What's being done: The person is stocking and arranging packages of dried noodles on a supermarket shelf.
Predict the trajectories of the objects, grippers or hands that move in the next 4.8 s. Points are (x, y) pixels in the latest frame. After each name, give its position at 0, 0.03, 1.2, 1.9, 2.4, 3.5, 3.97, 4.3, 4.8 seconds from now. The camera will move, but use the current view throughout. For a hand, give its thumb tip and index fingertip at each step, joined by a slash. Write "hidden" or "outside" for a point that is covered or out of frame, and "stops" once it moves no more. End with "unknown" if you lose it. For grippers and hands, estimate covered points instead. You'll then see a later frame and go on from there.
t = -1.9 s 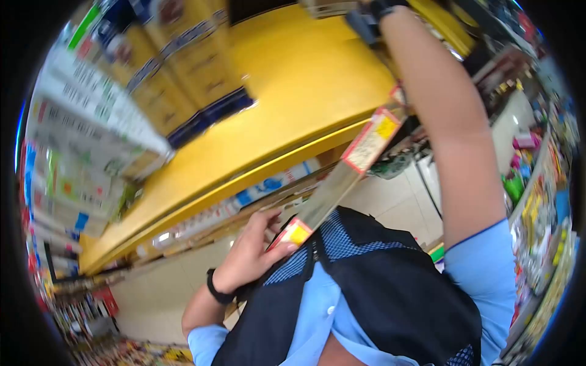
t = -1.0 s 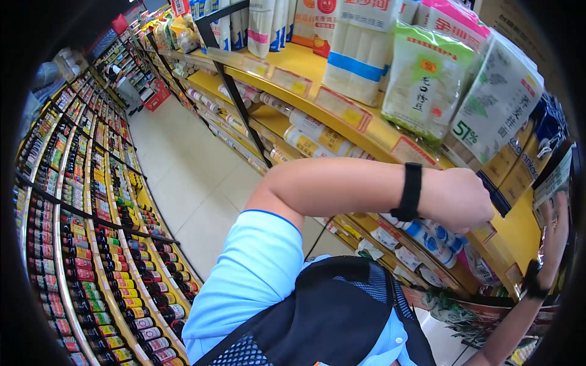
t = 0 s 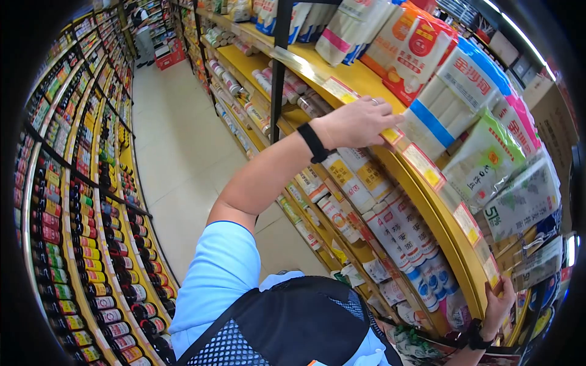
clear price label strip: (440, 188) (443, 188) (444, 218) (475, 266) (475, 263) (460, 243) (458, 239) (457, 238) (437, 221)
left hand: (384, 141)/(407, 117) (384, 143)/(408, 118) (392, 161)/(408, 130) (392, 161)/(404, 126) (387, 158)/(395, 121) (381, 145)/(384, 114) (382, 144)/(384, 118) (381, 141)/(384, 115) (378, 136)/(380, 117)
right hand: (491, 287)/(501, 281) (491, 286)/(500, 281) (469, 290)/(486, 282) (481, 315)/(497, 312) (483, 318)/(493, 318) (478, 319)/(496, 316) (481, 320)/(495, 315) (482, 319)/(495, 316) (480, 322)/(493, 319)

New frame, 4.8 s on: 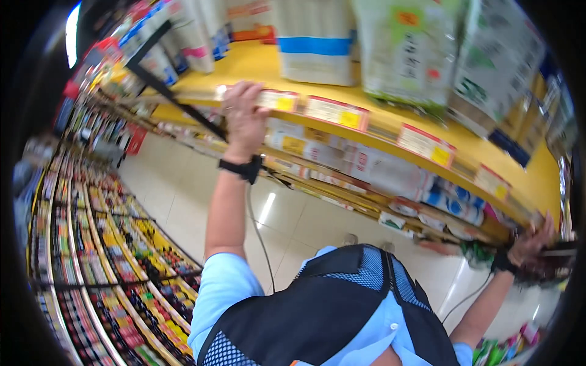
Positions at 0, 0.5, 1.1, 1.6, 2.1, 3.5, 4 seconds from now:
clear price label strip: (407, 137) (397, 138) (439, 154) (436, 154) (434, 153) (409, 139) (415, 143)
left hand: (269, 105)/(260, 85) (235, 84)/(229, 87) (233, 89)/(230, 83) unknown

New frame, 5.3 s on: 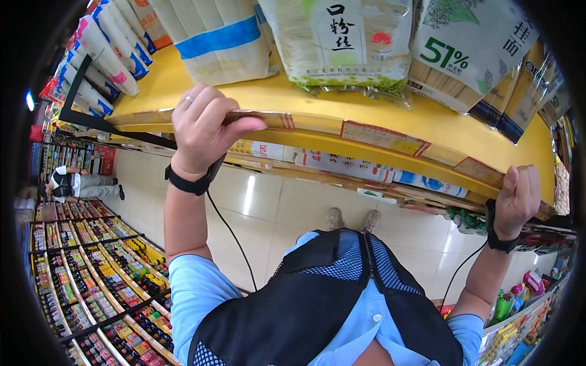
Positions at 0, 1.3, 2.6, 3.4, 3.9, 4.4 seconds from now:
clear price label strip: (371, 135) (369, 136) (370, 137) (372, 140) (366, 140) (411, 159)
left hand: (267, 126)/(230, 113) (274, 146)/(245, 104) (269, 139)/(250, 94) (248, 122)/(240, 116) (255, 118)/(250, 112) (249, 122)/(250, 116)
right hand: (511, 161)/(514, 179) (507, 161)/(509, 176) (502, 174)/(508, 172) (498, 173)/(514, 179) (494, 181)/(505, 184) (529, 190)/(533, 188)

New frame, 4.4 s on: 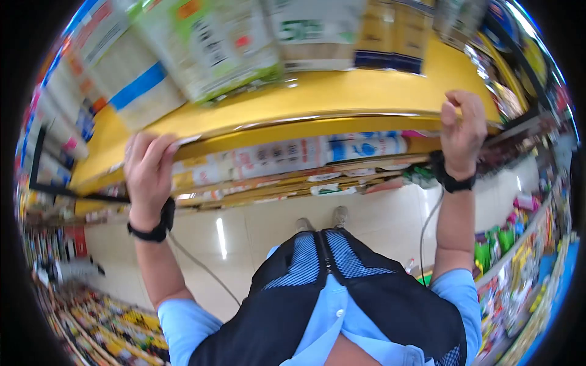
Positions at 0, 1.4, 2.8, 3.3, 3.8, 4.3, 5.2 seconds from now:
clear price label strip: (298, 119) (338, 111) (259, 109) (265, 107) (274, 112) (341, 114) (416, 118)
left hand: (172, 144)/(171, 139) (143, 153)/(138, 137) (162, 155)/(134, 126) (164, 157)/(139, 132) (165, 154)/(142, 125) (161, 154)/(137, 122) (176, 149)/(166, 144)
right hand: (444, 99)/(450, 97) (481, 112)/(487, 101) (474, 114)/(482, 90) (472, 111)/(478, 90) (465, 117)/(480, 93) (493, 134)/(513, 121) (500, 135)/(505, 128)

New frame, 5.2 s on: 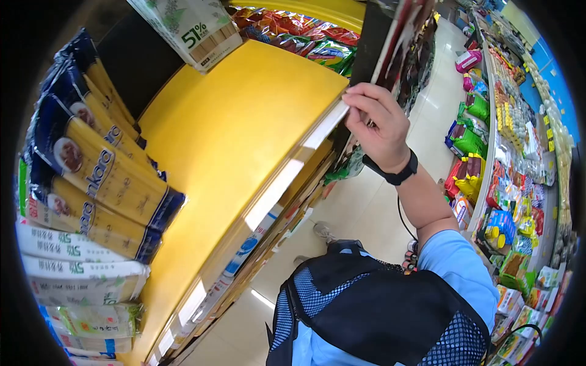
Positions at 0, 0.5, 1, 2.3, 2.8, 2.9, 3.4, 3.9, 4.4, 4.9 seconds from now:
clear price label strip: (197, 293) (197, 286) (188, 288) (163, 324) (161, 328) (160, 328) (163, 323) (160, 322) (156, 336) (157, 337)
left hand: (150, 363)/(145, 362) (147, 363)/(144, 360) (140, 359)/(134, 355) (154, 356)/(130, 347) (155, 358)/(132, 347) (153, 357)/(132, 346) (157, 353)/(136, 352) (152, 357)/(140, 352) (146, 365)/(134, 358) outside/(133, 360)
right hand: (354, 109)/(350, 98) (351, 108)/(351, 91) (350, 112)/(353, 86) (314, 137)/(307, 98) (311, 152)/(309, 97) (312, 151)/(308, 96) (315, 143)/(311, 112) (287, 182)/(284, 141) (234, 267)/(209, 236) (201, 291)/(173, 250)

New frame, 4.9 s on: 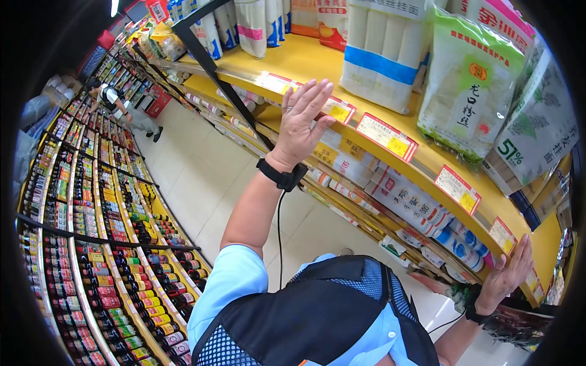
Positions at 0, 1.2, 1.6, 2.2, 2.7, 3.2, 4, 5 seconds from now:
clear price label strip: (456, 189) (454, 186) (452, 180) (453, 186) (451, 181) (432, 162) (504, 239) (504, 239)
left hand: (335, 118)/(334, 91) (267, 78)/(272, 61) (316, 94)/(323, 68) (318, 88)/(316, 85) (311, 86)/(312, 82) (310, 94)/(306, 80) (411, 250)/(408, 230) (477, 223)/(493, 205)
right hand: (503, 256)/(526, 235) (517, 270)/(537, 258) (516, 270)/(534, 256) (519, 270)/(536, 258) (519, 273)/(536, 263) (477, 302)/(478, 302) (489, 287)/(482, 285) (528, 308)/(526, 302)

